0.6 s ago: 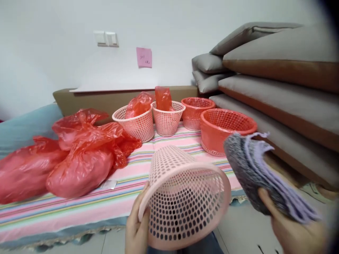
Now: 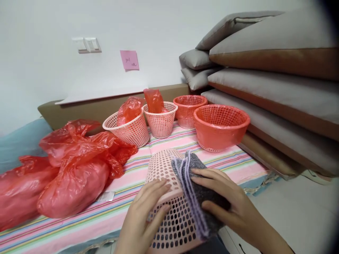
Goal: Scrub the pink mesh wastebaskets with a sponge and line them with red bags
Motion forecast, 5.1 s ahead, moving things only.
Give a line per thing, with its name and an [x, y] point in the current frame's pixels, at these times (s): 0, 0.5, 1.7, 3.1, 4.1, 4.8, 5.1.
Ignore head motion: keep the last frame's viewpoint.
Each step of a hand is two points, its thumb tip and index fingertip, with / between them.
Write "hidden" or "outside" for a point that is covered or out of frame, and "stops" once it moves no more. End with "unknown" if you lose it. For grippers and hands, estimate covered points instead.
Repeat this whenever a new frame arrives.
pink mesh wastebasket: [169, 200] [175, 205] [176, 192] [166, 203] [187, 212] [170, 208] [169, 208]
purple and gray scrubbing cloth: [199, 194] [188, 181] [213, 177] [207, 193] [178, 174] [201, 178] [207, 187]
left hand: [167, 206]/[173, 189] [174, 200]/[189, 185] [152, 232]/[155, 205] [134, 220]/[136, 227] [169, 202]/[162, 172] [145, 224]/[151, 198] [141, 230]/[148, 206]
right hand: [202, 202]/[191, 181] [179, 195]/[178, 180] [208, 190]/[207, 181] [199, 191]/[206, 188] [174, 183]/[173, 182] [192, 179]/[200, 171] [199, 184]/[206, 181]

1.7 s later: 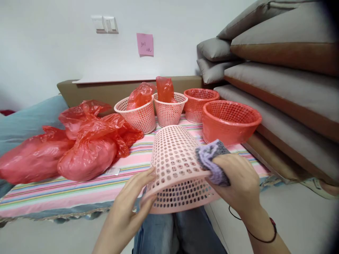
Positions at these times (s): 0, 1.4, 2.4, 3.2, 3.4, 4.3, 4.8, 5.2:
pink mesh wastebasket: [177, 169] [166, 180] [185, 187] [169, 182] [168, 183] [176, 195] [170, 191] [171, 191]
purple and gray scrubbing cloth: [213, 161] [204, 178] [181, 155] [201, 164] [205, 174] [178, 167] [186, 171] [208, 181]
left hand: [153, 196]/[158, 175] [138, 187]/[139, 193] [169, 178]/[167, 151] [147, 191]/[154, 172] [143, 195]/[151, 177] [159, 186]/[167, 162] [153, 199]/[160, 170] [146, 205]/[153, 182]
right hand: [206, 171]/[207, 164] [197, 175]/[204, 174] [177, 161]/[175, 161] [193, 164]/[201, 159] [198, 170]/[205, 168] [177, 173]/[176, 175] [183, 179]/[184, 174] [199, 180]/[207, 177]

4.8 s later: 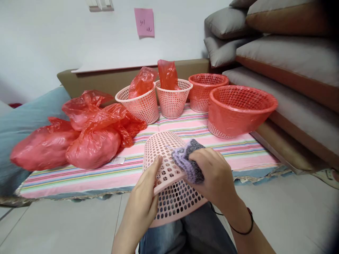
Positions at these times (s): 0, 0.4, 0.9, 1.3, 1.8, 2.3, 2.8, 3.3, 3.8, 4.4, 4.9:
purple and gray scrubbing cloth: [189, 160] [213, 170] [212, 194] [231, 170] [189, 171] [214, 176] [219, 188] [224, 191] [188, 166] [208, 173] [207, 201]
left hand: [155, 187]/[161, 158] [148, 192]/[155, 171] [145, 202]/[158, 185] [146, 204]/[149, 185] [153, 192]/[163, 177] [149, 201]/[157, 185] [142, 202]/[147, 187] [140, 202]/[143, 188] [150, 189]/[158, 170] [146, 198]/[154, 180] [141, 200]/[148, 182]
right hand: [187, 168]/[187, 163] [203, 169]/[211, 166] [208, 183]/[212, 180] [214, 174]/[225, 169] [184, 179]/[187, 174] [205, 181]/[214, 177] [211, 186]/[219, 184] [217, 180]/[223, 181] [186, 173]/[187, 172] [200, 178]/[208, 175] [204, 187]/[207, 181]

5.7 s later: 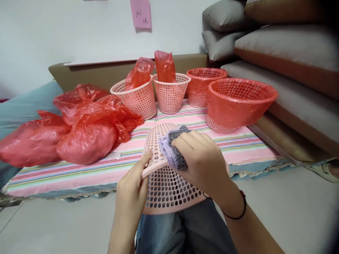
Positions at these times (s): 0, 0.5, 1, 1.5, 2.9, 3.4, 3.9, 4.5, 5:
pink mesh wastebasket: [171, 171] [169, 169] [168, 170] [160, 172] [171, 163] [179, 166] [172, 168] [170, 165] [170, 165]
purple and gray scrubbing cloth: [175, 147] [202, 154] [216, 175] hidden [194, 144] [153, 154] [192, 137] [208, 179] [208, 177]
left hand: [145, 171]/[150, 153] [138, 178]/[143, 161] [136, 182]/[139, 165] [121, 185]/[122, 175] [107, 207]/[107, 176] [146, 179]/[142, 161] [143, 178]/[128, 160] [136, 183]/[121, 173] [141, 185]/[125, 179]
right hand: [172, 155]/[173, 152] [191, 160]/[202, 153] [210, 171]/[220, 169] unknown

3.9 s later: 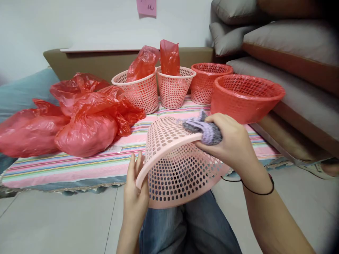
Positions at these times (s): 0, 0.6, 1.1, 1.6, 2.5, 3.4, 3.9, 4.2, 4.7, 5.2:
pink mesh wastebasket: [179, 162] [175, 159] [175, 160] [170, 151] [184, 165] [171, 157] [183, 161] [186, 159] [186, 159] [189, 157]
purple and gray scrubbing cloth: [203, 130] [212, 174] [213, 172] [208, 175] [200, 125] [261, 171] [189, 181] [189, 182] [186, 182] [192, 184]
left hand: [149, 171]/[132, 153] [141, 177]/[125, 166] [145, 178]/[129, 172] [154, 184]/[146, 176] [161, 174]/[148, 149] [146, 180]/[129, 172] [154, 182]/[144, 172] [158, 180]/[151, 167] [154, 178]/[147, 168] [158, 180]/[150, 167]
right hand: [194, 139]/[201, 127] [210, 159]/[214, 156] [212, 157]/[216, 155] [206, 159]/[211, 158] [193, 137]/[197, 122] [264, 165]/[270, 157] [187, 214]/[184, 180] [197, 200]/[182, 184] [185, 205]/[178, 190] [200, 192]/[190, 179]

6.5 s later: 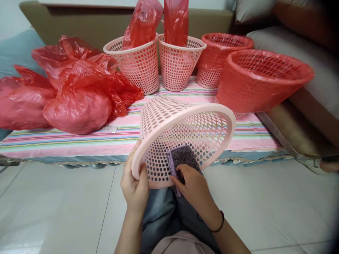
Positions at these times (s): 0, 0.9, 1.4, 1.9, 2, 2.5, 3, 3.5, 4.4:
purple and gray scrubbing cloth: [183, 166] [182, 166] [179, 166] [179, 164] [179, 164] [180, 166] [184, 161] [167, 162] [177, 135]
left hand: [145, 162]/[139, 148] [143, 162]/[138, 149] [144, 160]/[138, 147] [144, 160]/[137, 147] [144, 161]/[137, 148] [142, 160]/[133, 150] [142, 159]/[133, 150] [141, 159]/[130, 151] [145, 159]/[132, 148]
right hand: [173, 176]/[177, 174] [174, 171]/[174, 175] [172, 170]/[168, 157] [170, 174]/[165, 160] [171, 174]/[165, 161] [180, 186]/[167, 168] [189, 171]/[183, 153] [164, 182]/[160, 159] [169, 148]/[169, 134]

